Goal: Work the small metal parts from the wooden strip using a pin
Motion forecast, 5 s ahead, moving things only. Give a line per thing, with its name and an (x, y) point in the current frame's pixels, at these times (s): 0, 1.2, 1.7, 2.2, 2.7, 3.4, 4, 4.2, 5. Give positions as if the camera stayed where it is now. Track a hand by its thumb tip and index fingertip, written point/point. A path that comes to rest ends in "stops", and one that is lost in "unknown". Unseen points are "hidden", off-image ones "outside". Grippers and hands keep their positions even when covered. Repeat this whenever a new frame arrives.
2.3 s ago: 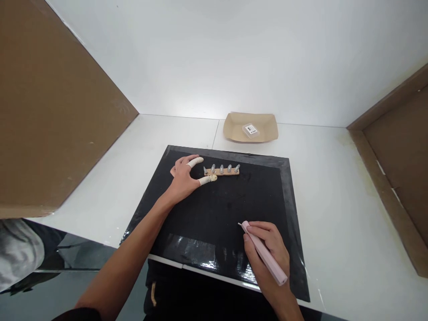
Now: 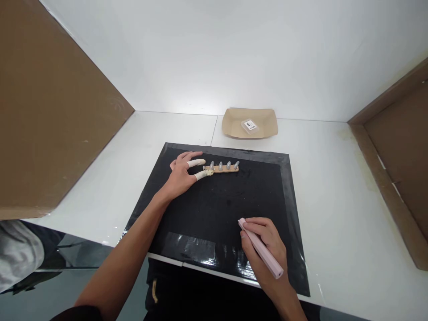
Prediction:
left hand: (208, 172)/(207, 165) (201, 173)/(204, 163) (196, 169)/(197, 167) (197, 162)/(196, 164) (206, 164)/(205, 161) (206, 165)/(206, 164) (204, 166)/(206, 164) stops

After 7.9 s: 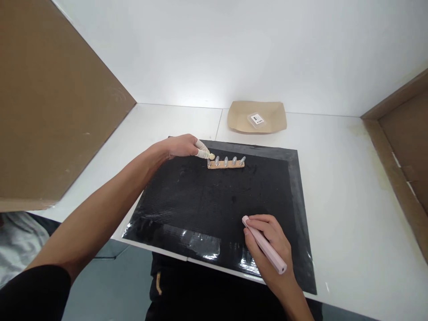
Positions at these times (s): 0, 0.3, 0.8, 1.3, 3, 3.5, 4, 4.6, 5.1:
left hand: (212, 161)/(212, 158) (211, 163)/(212, 159) (209, 164)/(210, 161) (208, 159)/(207, 157) (205, 152)/(201, 157) (207, 167)/(204, 167) (206, 165)/(206, 166) (208, 159)/(205, 164) (207, 173)/(203, 165)

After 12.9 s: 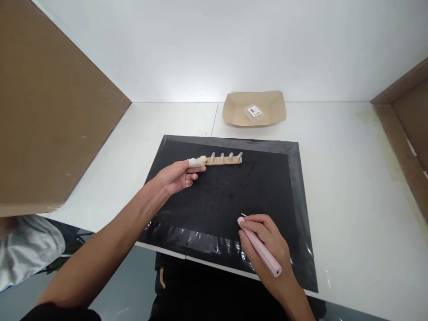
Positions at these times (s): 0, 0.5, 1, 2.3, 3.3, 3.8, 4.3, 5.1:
small silver-grey oval part: hidden hidden (204, 160) (204, 167) (198, 165) hidden hidden hidden
left hand: (198, 164)/(202, 162) (199, 166)/(203, 162) (198, 164)/(203, 162) (205, 174)/(199, 165) (193, 170)/(190, 160) (190, 167)/(196, 163) (186, 167)/(190, 169) (196, 168)/(198, 166)

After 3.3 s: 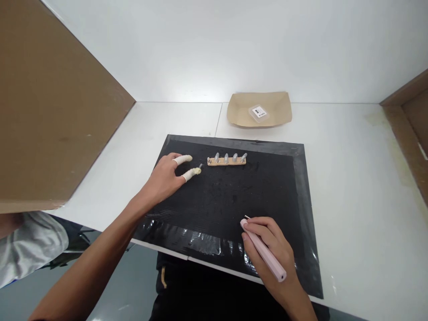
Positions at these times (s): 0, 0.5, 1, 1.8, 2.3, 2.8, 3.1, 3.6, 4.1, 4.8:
left hand: (197, 170)/(194, 160) (194, 167)/(199, 164) (190, 167)/(193, 169) (199, 168)/(201, 166) (182, 173)/(190, 175) (188, 162)/(195, 162) (195, 161)/(198, 162) (199, 154)/(197, 157) (195, 163)/(194, 163) (196, 164)/(196, 167)

